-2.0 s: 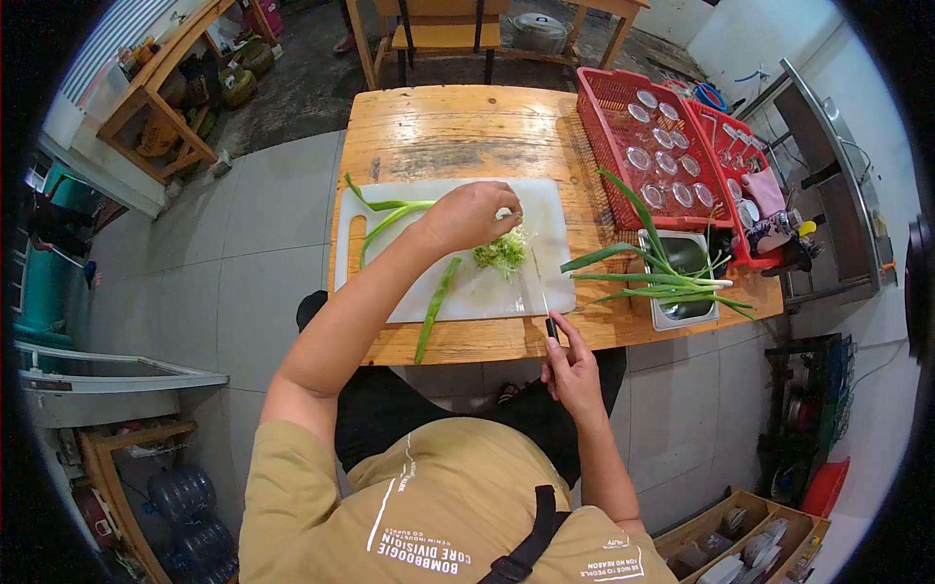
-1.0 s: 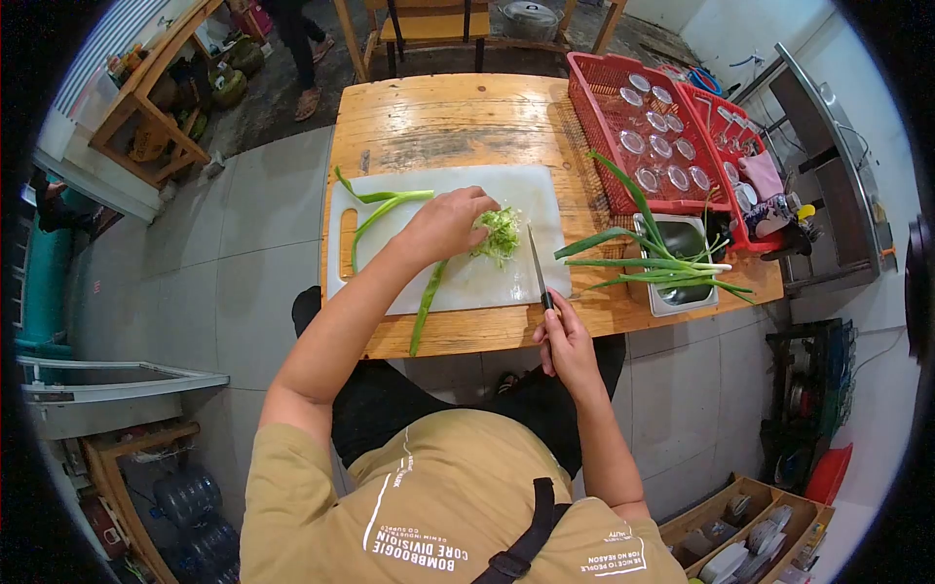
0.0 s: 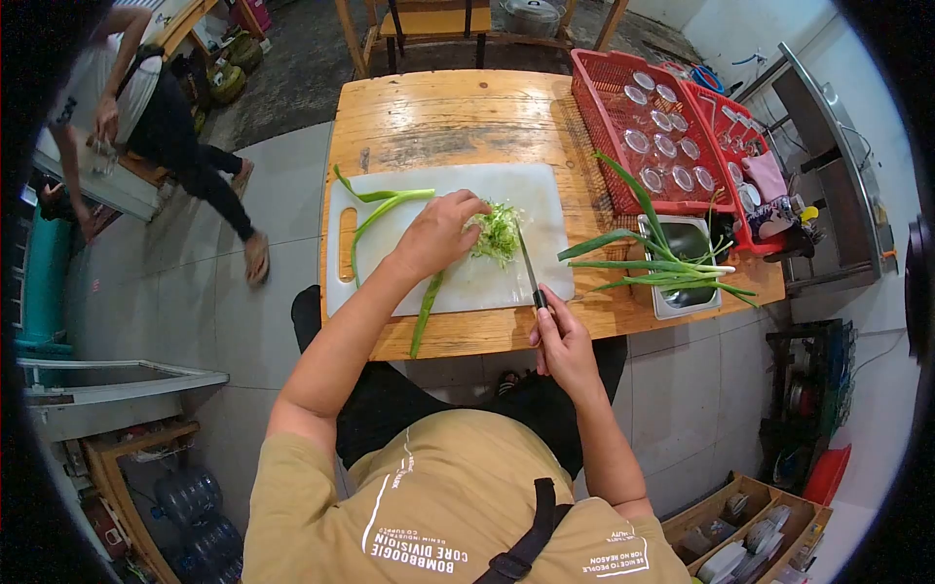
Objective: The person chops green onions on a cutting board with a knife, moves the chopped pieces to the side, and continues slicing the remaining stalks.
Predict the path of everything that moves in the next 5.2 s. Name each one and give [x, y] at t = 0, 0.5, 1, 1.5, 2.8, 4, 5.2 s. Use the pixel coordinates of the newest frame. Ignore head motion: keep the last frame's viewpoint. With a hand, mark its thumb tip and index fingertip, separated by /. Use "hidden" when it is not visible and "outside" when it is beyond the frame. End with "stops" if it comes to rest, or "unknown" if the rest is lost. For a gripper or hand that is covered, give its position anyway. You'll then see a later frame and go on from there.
black-handled kitchen knife: [535, 285] [535, 283] [516, 285] [530, 276] [522, 282] [495, 281] [493, 270]
left hand: [476, 223]/[483, 209] [488, 213]/[498, 198] [484, 223]/[496, 170] [489, 216]/[501, 155] [462, 231]/[457, 225] [460, 239]/[455, 236] [449, 231]/[448, 221]
right hand: [538, 308]/[536, 284] [539, 310]/[539, 282] [529, 311]/[521, 285] [544, 294]/[534, 275] [531, 303]/[531, 283] [503, 317]/[501, 275] [498, 300]/[495, 261]

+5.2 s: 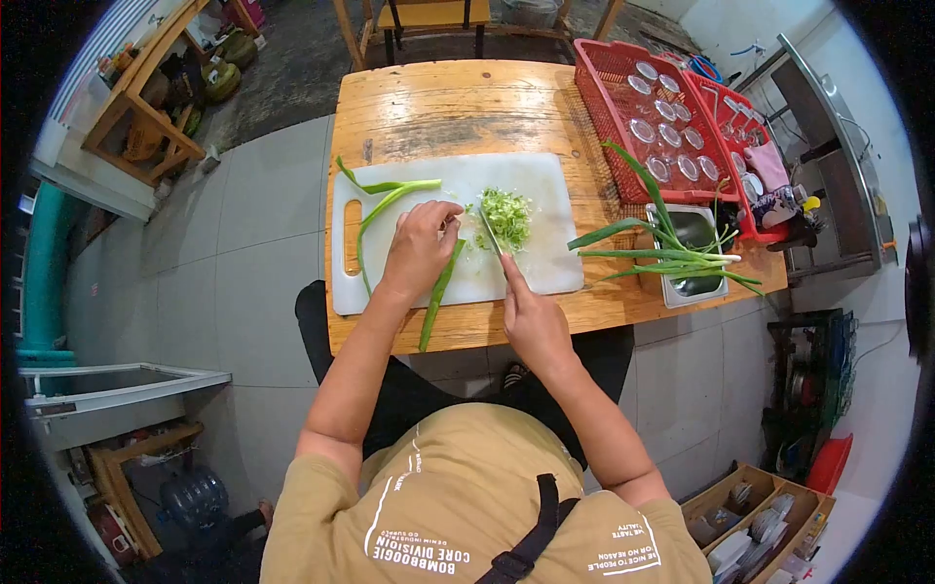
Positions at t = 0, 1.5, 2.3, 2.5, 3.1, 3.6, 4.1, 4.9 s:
black-handled kitchen knife: [503, 260] [517, 272] [520, 266] [520, 261] [518, 256] [520, 243] [534, 238] [526, 245]
single green onion leaf: [437, 295] [437, 294] [426, 277] stops
left hand: [457, 222]/[457, 211] [456, 251]/[459, 231] [451, 232]/[446, 209] [446, 235]/[440, 212] stops
right hand: [508, 290]/[505, 251] [521, 299]/[520, 258] [525, 293]/[523, 257] [524, 288]/[524, 249] [522, 285]/[522, 244] [520, 273]/[523, 231] [536, 267]/[536, 227] [525, 277]/[530, 236]

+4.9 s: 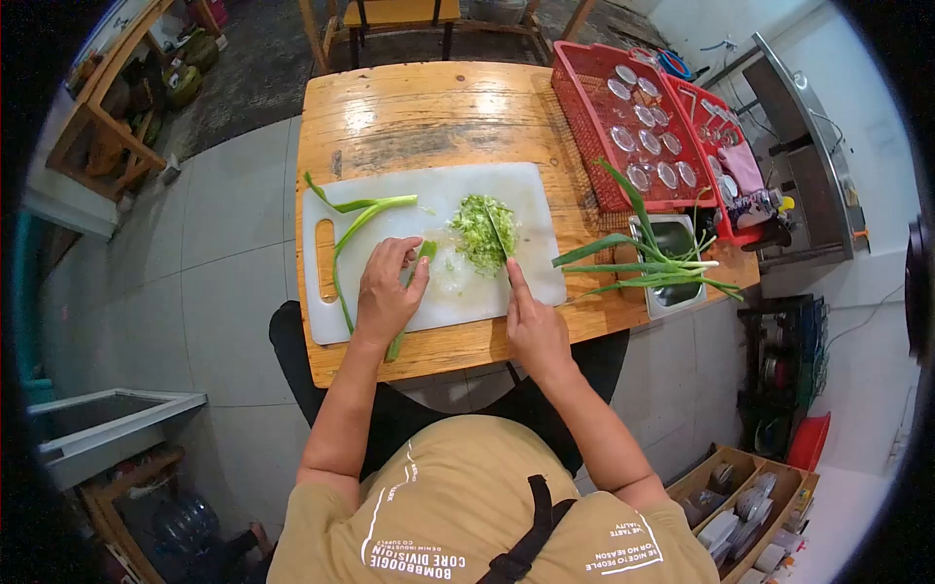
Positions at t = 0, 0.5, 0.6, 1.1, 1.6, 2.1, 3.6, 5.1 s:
black-handled kitchen knife: [508, 263] [507, 277] [493, 288] [512, 259] [505, 255] [516, 256] [503, 255] [499, 262]
right hand: [509, 296]/[513, 253] [516, 311]/[512, 268] [506, 323]/[503, 280] [513, 287]/[514, 247] [510, 285]/[511, 245] [516, 282]/[514, 241] [508, 286]/[504, 246] [506, 293]/[504, 248]

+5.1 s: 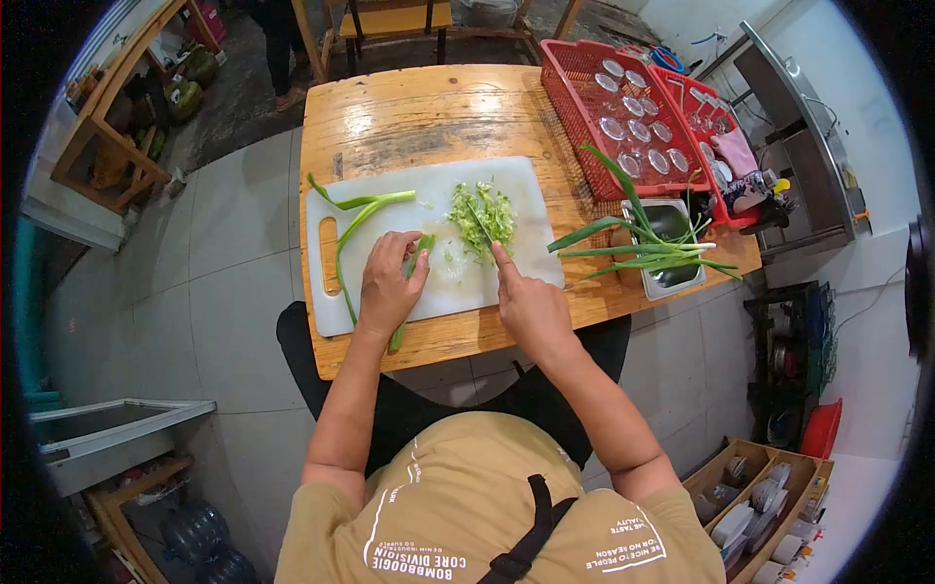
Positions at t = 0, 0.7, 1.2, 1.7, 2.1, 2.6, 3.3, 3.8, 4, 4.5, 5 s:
black-handled kitchen knife: [495, 250] [495, 249] [485, 232] [501, 243] [500, 246] [513, 238] [522, 235] [516, 227] [523, 241] [516, 244] [494, 270]
right hand: [504, 280]/[500, 236] [502, 284]/[499, 242] [491, 259]/[485, 221] [510, 277]/[504, 234] [507, 282]/[504, 238] [519, 266]/[513, 223] [524, 265]/[523, 224] [515, 255]/[517, 213] [527, 271]/[525, 230] [518, 276]/[518, 236] [500, 305]/[496, 261]

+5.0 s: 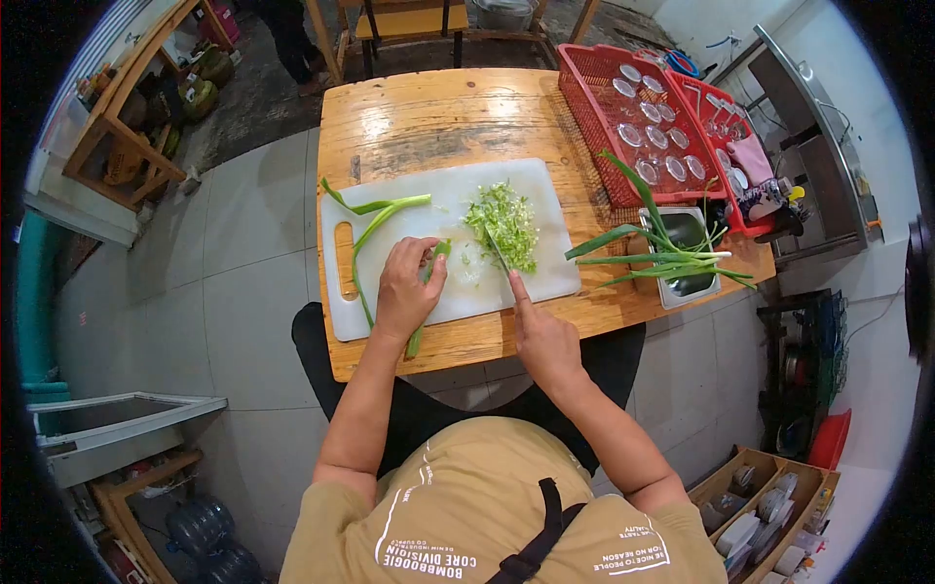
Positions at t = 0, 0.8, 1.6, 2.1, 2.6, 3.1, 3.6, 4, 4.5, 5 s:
black-handled kitchen knife: [511, 276] [517, 274] [513, 290] [499, 303] [504, 301] [508, 302] [502, 306] [500, 306] [498, 307] [490, 297]
left hand: [441, 255]/[435, 240] [449, 264]/[438, 247] [454, 277]/[458, 264] [456, 282]/[462, 262] [467, 272]/[462, 254] [461, 267]/[457, 257] stops
right hand: [516, 311]/[514, 267] [522, 304]/[518, 263] [521, 323]/[521, 279] [504, 342]/[503, 298] [508, 338]/[507, 295] [516, 333]/[513, 295] [510, 341]/[509, 300] [508, 341]/[505, 300] [505, 345]/[501, 301] [499, 334]/[496, 289]

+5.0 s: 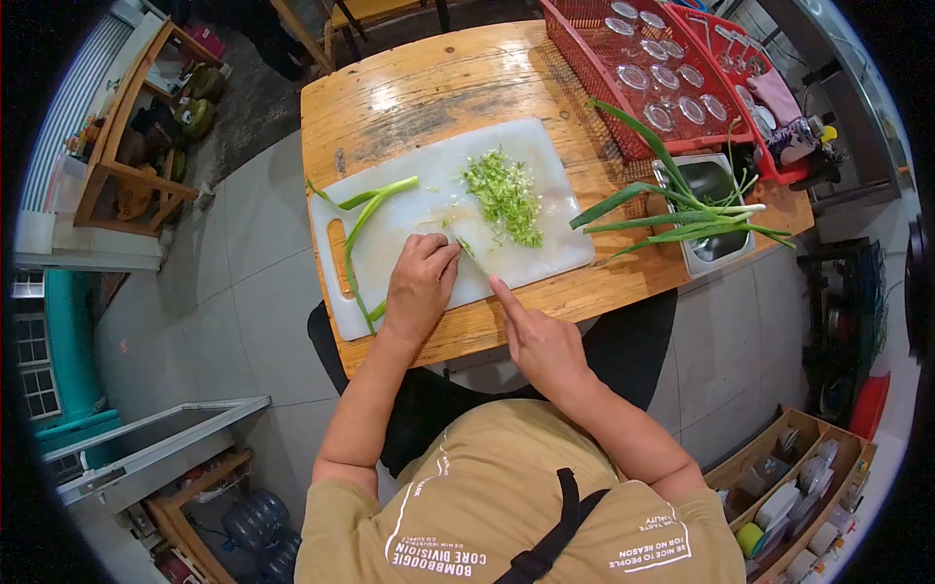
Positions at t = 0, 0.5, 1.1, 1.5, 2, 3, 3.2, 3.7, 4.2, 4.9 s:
black-handled kitchen knife: [491, 280] [501, 287] [488, 280] [485, 276] [493, 293] [494, 294] [501, 301] [482, 278] [474, 272] [490, 292]
right hand: [505, 319]/[496, 271] [513, 328]/[505, 281] [502, 320]/[493, 275] [502, 319]/[492, 274] [505, 333]/[498, 287] [509, 336]/[500, 288] [515, 341]/[508, 292] [496, 317]/[487, 271] [490, 311]/[481, 265] [504, 329]/[497, 282]

